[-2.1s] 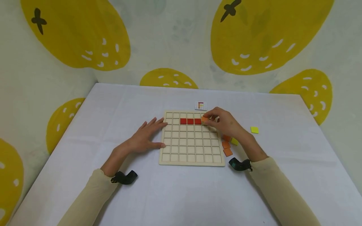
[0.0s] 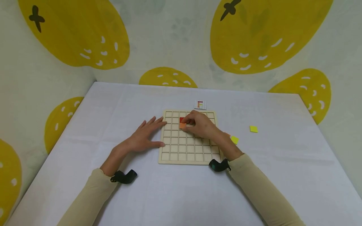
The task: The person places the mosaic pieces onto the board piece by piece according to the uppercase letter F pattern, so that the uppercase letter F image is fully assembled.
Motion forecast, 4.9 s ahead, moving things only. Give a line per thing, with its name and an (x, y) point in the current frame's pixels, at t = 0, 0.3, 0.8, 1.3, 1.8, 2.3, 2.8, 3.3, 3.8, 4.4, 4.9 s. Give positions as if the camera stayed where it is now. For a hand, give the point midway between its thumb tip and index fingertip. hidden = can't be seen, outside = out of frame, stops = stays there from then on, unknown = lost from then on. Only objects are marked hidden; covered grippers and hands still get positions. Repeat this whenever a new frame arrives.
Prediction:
orange square tile: (227, 136) (227, 136) (227, 136) (227, 136) (227, 136) (227, 136) (227, 136) (227, 136) (228, 130) stops
right hand: (186, 127) (185, 127) (193, 122) (207, 122) (214, 123) (221, 125) (224, 128) (227, 131) (231, 130) stops

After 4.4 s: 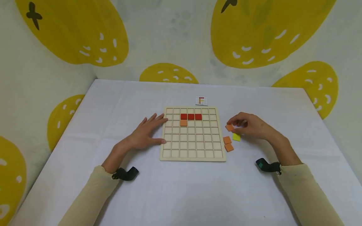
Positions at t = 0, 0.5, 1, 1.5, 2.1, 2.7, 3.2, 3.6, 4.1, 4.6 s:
orange square tile: (230, 127) (229, 125) (223, 120) (215, 120) (206, 121) (200, 124) (194, 125) (190, 127) (186, 129) (184, 130)
right hand: (235, 128) (235, 126) (228, 122) (219, 121) (209, 122) (202, 125) (197, 127) (192, 129) (189, 130) (187, 132)

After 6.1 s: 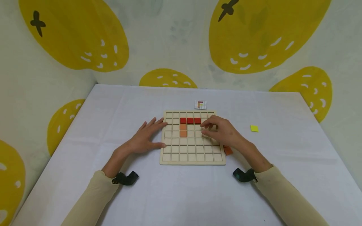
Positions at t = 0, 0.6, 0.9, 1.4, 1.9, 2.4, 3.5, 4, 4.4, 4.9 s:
orange square tile: (226, 147) (226, 147) (226, 147) (226, 147) (226, 147) (226, 147) (228, 137) (222, 130) (215, 128) (207, 128)
right hand: (205, 131) (213, 132) (217, 132) (223, 133) (227, 137) (230, 141) (232, 137) (227, 131) (218, 128) (210, 129)

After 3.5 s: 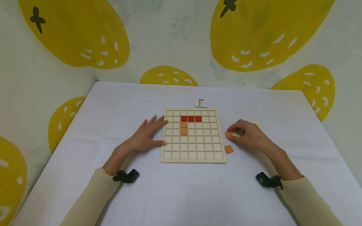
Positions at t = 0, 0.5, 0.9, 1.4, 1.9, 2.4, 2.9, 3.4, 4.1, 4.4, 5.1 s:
orange square tile: (228, 135) (223, 128) (215, 126) (208, 126) (202, 129) (196, 130) (191, 133) (187, 134) (184, 138) stops
right hand: (233, 135) (227, 129) (219, 126) (211, 127) (204, 130) (198, 132) (194, 134) (189, 136) (186, 140) (186, 140) (192, 138)

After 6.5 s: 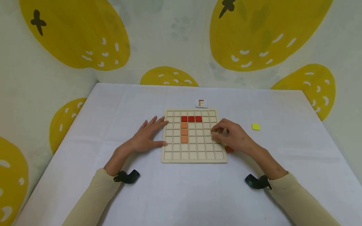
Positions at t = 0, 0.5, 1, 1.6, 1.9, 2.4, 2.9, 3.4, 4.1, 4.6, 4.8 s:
orange square tile: (229, 149) (229, 149) (229, 149) (229, 149) (229, 148) (228, 140) (221, 134) (214, 133) (204, 132) (198, 133) (195, 135)
right hand: (216, 135) (225, 136) (231, 140) (233, 148) (233, 150) (232, 142) (227, 137) (217, 134) (207, 133) (200, 136) (197, 137)

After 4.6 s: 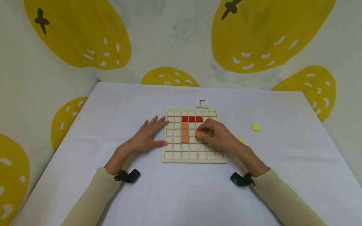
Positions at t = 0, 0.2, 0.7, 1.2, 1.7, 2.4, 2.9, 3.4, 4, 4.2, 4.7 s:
orange square tile: (199, 134) (196, 135) (190, 137) (187, 140) (186, 144) stops
right hand: (201, 136) (198, 137) (193, 140) (190, 142) (188, 146) (188, 149) (193, 145) (204, 139) (215, 135) (220, 134) (228, 134)

